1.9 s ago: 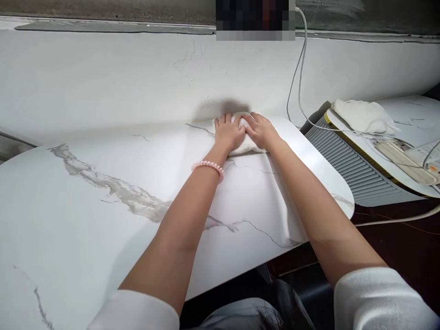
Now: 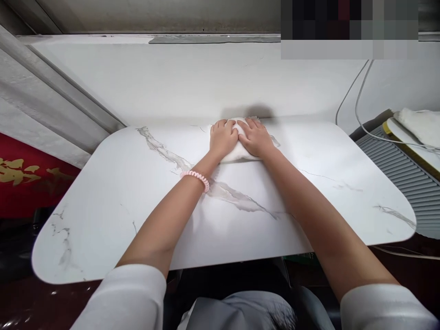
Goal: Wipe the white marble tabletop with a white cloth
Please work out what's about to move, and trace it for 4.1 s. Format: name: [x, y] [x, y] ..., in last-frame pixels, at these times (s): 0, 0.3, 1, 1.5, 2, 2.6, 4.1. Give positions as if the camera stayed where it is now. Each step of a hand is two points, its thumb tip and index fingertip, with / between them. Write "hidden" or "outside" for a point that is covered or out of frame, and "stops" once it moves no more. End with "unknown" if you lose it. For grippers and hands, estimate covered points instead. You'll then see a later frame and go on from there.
folded white cloth: [236, 140] [235, 137] [228, 212] [208, 216] [192, 148] [190, 156] [132, 153]
left hand: [233, 129]/[236, 124] [231, 126]/[234, 120] [227, 205]/[225, 182] [205, 211]/[203, 186] [186, 143]/[187, 130] [184, 152]/[184, 138] [123, 146]/[129, 134]
right hand: [239, 134]/[238, 122] [237, 130]/[236, 119] [230, 208]/[230, 181] [210, 213]/[209, 185] [191, 146]/[194, 131] [190, 154]/[186, 138] [124, 150]/[127, 134]

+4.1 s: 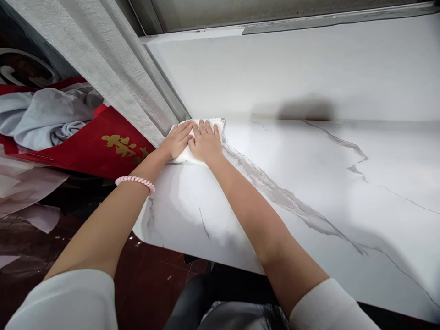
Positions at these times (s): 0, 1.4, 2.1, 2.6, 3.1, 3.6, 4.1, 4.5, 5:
folded white cloth: [195, 141] [266, 235] [282, 143] [288, 144] [314, 227] [336, 223] [342, 145] [344, 139] [359, 171]
left hand: [190, 134]/[194, 122] [267, 230]/[267, 199] [282, 136]/[281, 121] [289, 138]/[287, 124] [321, 217]/[315, 189] [348, 218]/[342, 190] [347, 135]/[343, 121] [347, 130]/[345, 118] [365, 163]/[360, 145]
right hand: [192, 137]/[195, 123] [273, 238]/[265, 204] [286, 140]/[282, 124] [295, 143]/[291, 127] [325, 227]/[315, 193] [353, 225]/[343, 192] [349, 138]/[344, 122] [350, 134]/[345, 118] [370, 170]/[362, 149]

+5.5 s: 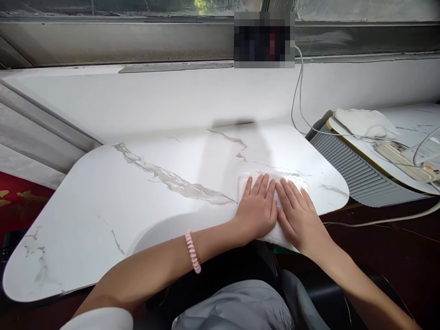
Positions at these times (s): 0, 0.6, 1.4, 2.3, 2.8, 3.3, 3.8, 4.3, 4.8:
folded white cloth: [274, 207] [281, 164] [290, 144] [290, 201] [252, 150] [244, 137] [246, 150] [229, 211] [205, 173]
left hand: [276, 200]/[274, 182] [283, 157]/[277, 145] [291, 135]/[285, 127] [292, 193]/[287, 175] [252, 144]/[251, 135] [242, 129]/[243, 122] [244, 144]/[242, 135] [229, 204]/[230, 184] [202, 166]/[202, 154]
right hand: [278, 207]/[277, 180] [285, 160]/[280, 147] [291, 138]/[287, 128] [293, 199]/[288, 175] [255, 147]/[253, 136] [246, 131]/[244, 123] [248, 147]/[245, 136] [232, 208]/[231, 184] [206, 169]/[204, 154]

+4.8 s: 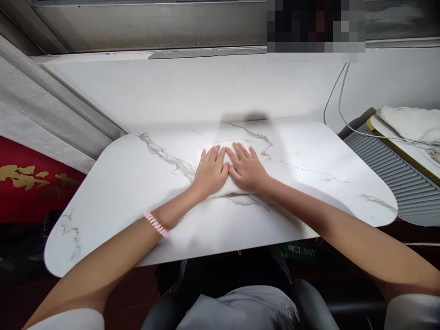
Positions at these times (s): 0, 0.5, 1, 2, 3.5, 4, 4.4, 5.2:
folded white cloth: [227, 170] [224, 139] [218, 180] [164, 153] [99, 236] [135, 165] [169, 143] [206, 220]
left hand: [225, 162]/[225, 149] [222, 133]/[222, 123] [214, 173]/[215, 159] [159, 147]/[165, 138] [87, 232]/[101, 205] [126, 159]/[132, 148] [165, 137]/[168, 127] [202, 215]/[202, 191]
right hand: [228, 165]/[226, 149] [227, 135]/[224, 124] [218, 177]/[217, 159] [162, 150]/[163, 137] [81, 244]/[97, 207] [128, 163]/[130, 148] [168, 140]/[167, 128] [206, 221]/[202, 194]

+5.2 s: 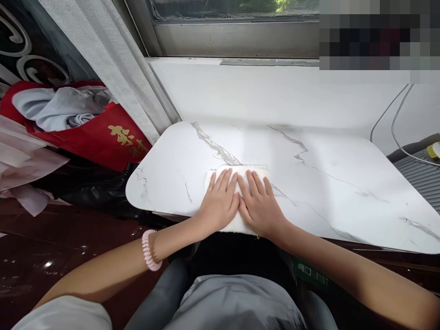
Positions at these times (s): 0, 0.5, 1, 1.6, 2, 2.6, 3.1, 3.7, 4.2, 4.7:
folded white cloth: [237, 198] [254, 154] [262, 138] [279, 173] [300, 207] [308, 147] [312, 146] [353, 214] [374, 198] [358, 156]
left hand: [236, 192]/[237, 175] [253, 147]/[254, 138] [262, 129]/[263, 122] [280, 165]/[279, 151] [307, 202]/[301, 182] [315, 139]/[310, 131] [320, 139]/[316, 131] [365, 208]/[358, 188] [379, 191]/[372, 173] [364, 150]/[359, 139]
right hand: [239, 198]/[237, 177] [256, 151]/[256, 138] [269, 128]/[263, 122] [283, 166]/[279, 152] [311, 202]/[303, 182] [317, 136]/[309, 132] [322, 137]/[316, 131] [368, 204]/[356, 186] [381, 185]/[370, 172] [366, 147]/[359, 139]

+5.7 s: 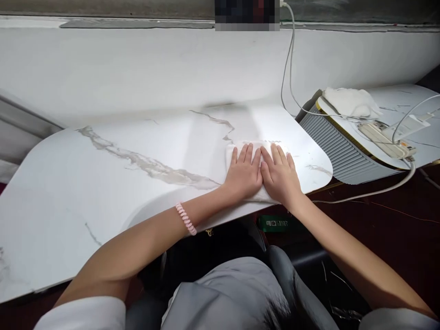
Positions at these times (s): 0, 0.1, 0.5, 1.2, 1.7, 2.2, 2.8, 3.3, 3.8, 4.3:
folded white cloth: [257, 172] [250, 185] [217, 182] [199, 128] [198, 131] [176, 202] [139, 174] [132, 137] [98, 148] [62, 219]
left hand: [260, 167]/[259, 150] [254, 179]/[252, 161] [218, 175]/[219, 158] [197, 120]/[199, 112] [195, 124]/[195, 115] [172, 197]/[174, 175] [131, 169]/[135, 154] [125, 132]/[130, 121] [90, 141]/[96, 131] [47, 216]/[61, 190]
right hand: [262, 163]/[260, 148] [255, 175]/[252, 157] [220, 170]/[220, 153] [201, 117]/[198, 110] [199, 122]/[197, 113] [175, 193]/[175, 172] [133, 165]/[134, 151] [130, 122]/[131, 124] [84, 137]/[97, 129] [34, 215]/[60, 186]

